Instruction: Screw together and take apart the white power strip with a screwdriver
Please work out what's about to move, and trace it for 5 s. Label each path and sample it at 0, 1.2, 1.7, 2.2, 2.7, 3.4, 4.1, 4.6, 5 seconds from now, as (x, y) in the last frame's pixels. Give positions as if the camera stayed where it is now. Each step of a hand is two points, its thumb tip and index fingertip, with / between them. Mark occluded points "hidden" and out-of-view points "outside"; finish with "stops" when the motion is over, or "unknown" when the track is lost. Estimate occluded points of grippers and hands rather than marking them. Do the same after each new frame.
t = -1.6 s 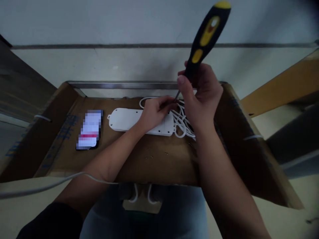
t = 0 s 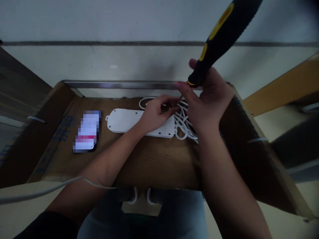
black and yellow screwdriver: (205, 61) (199, 56) (210, 59) (212, 55) (210, 58) (205, 57) (203, 58) (207, 64) (218, 59)
left hand: (178, 109)/(178, 105) (180, 107)/(176, 106) (181, 108)/(176, 107) (168, 120)/(176, 110) (171, 121)/(173, 111) (170, 118)/(172, 114) (171, 113)/(171, 115) (173, 115)/(170, 115) (169, 118)/(174, 113)
right hand: (175, 85)/(188, 68) (190, 76)/(195, 64) (184, 79)/(198, 62) (189, 76)/(208, 59) (187, 77)/(207, 61) (187, 81)/(194, 60) (179, 83)/(199, 76) (181, 82)/(192, 65) (202, 80)/(200, 57)

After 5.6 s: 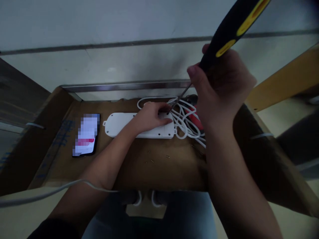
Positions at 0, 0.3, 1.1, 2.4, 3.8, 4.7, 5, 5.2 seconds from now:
black and yellow screwdriver: (215, 50) (214, 54) (221, 55) (173, 61) (191, 54) (189, 54) (197, 54) (196, 54)
left hand: (170, 121)/(172, 111) (170, 121)/(171, 112) (170, 121)/(171, 112) (170, 113)/(169, 116) (168, 112)/(173, 111) (166, 114)/(174, 112) (172, 113)/(175, 114) (173, 113)/(172, 114)
right hand: (189, 72)/(198, 65) (192, 73)/(194, 68) (200, 67)/(209, 45) (164, 91)/(170, 71) (188, 71)/(187, 57) (185, 73)/(185, 60) (179, 74)/(196, 71) (176, 77)/(189, 73)

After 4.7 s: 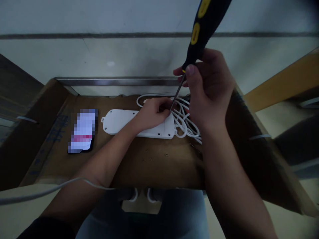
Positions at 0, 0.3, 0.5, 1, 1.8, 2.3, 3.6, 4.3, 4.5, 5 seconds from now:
black and yellow screwdriver: (195, 48) (205, 48) (204, 49) (187, 53) hidden outside (188, 163) stops
white power strip back shell: (138, 124) (138, 124) (138, 124) (138, 124) (138, 124) (138, 124) (136, 123) (133, 122) (137, 126) (137, 137)
white power strip front cover with blue sockets: hidden hidden hidden hidden hidden hidden hidden hidden (133, 117) (133, 127)
left hand: (166, 111)/(175, 110) (173, 111)/(175, 112) (174, 111)/(173, 112) (174, 111)/(166, 112) (161, 105)/(168, 104) (140, 93)/(147, 91) (119, 136)/(127, 106) (118, 124)/(120, 113) (116, 127)/(117, 115) (119, 145)/(126, 124)
right hand: (191, 69)/(191, 55) (185, 69)/(202, 67) (181, 72)/(194, 69) (178, 77)/(180, 64) unknown

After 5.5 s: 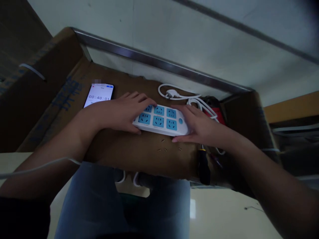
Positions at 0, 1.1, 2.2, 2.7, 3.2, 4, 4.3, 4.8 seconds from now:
black and yellow screwdriver: (203, 159) (203, 159) (203, 159) (203, 159) (203, 159) (215, 177) (217, 215) (169, 160)
white power strip back shell: (156, 129) (155, 132) (150, 125) stops
white power strip front cover with blue sockets: (156, 118) (155, 119) (162, 109) (161, 98) (158, 99) (158, 98) (160, 98) (156, 95)
left hand: (140, 130)/(155, 107) (142, 135)/(152, 106) (149, 120)/(155, 98) (149, 87)/(147, 88) (148, 84)/(145, 87) (146, 80)/(140, 84) (145, 79)/(140, 82) (132, 68)/(138, 77)
right hand: (173, 142)/(171, 107) (172, 144)/(169, 108) (184, 129)/(178, 105) (186, 106)/(184, 97) (206, 118)/(213, 104) (212, 186)/(217, 179) (214, 233)/(214, 215) (169, 174)/(172, 166)

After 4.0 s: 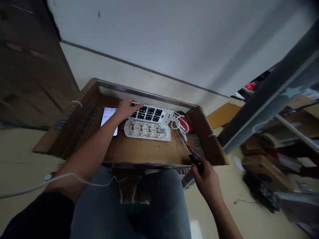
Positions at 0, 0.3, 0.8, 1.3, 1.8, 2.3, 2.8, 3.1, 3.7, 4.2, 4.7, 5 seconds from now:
black and yellow screwdriver: (192, 158) (196, 176) (163, 148) (156, 135) (158, 141) (164, 143) (170, 146) (176, 146) (173, 144) (170, 137) (172, 139) (181, 145)
left hand: (143, 105)/(138, 107) (142, 104)/(138, 105) (134, 99)/(137, 103) (131, 93)/(134, 100) (134, 98)/(135, 103) (135, 98)/(135, 102) (135, 99)/(135, 101) (135, 99)/(135, 101) (133, 96)/(135, 101) stops
right hand: (191, 162)/(195, 161) (195, 183)/(196, 180) (165, 155)/(166, 152) (155, 141)/(159, 136) (160, 145)/(162, 140) (173, 142)/(171, 144) (180, 143)/(178, 145) (186, 143)/(184, 143) (184, 142)/(181, 145) (176, 142)/(174, 138) (178, 142)/(177, 140) (190, 144)/(189, 142)

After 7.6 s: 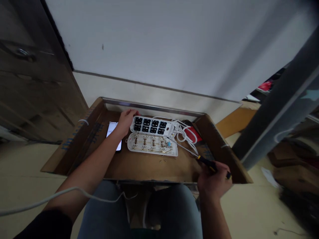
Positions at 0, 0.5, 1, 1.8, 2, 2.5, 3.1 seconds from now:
black and yellow screwdriver: (203, 161) (225, 170) (221, 164) (215, 156) (222, 164) hidden hidden
white power strip front cover with blue sockets: (153, 127) (153, 127) (153, 127) (156, 128) (156, 128) (156, 130) (156, 133)
left hand: (137, 111)/(138, 114) (142, 116)/(141, 114) (144, 125)/(143, 121) (147, 117)/(145, 121) (147, 117)/(144, 121) (148, 122)/(146, 124) (151, 139)/(151, 128)
right hand: (207, 159)/(210, 158) (223, 166)/(231, 166) unknown

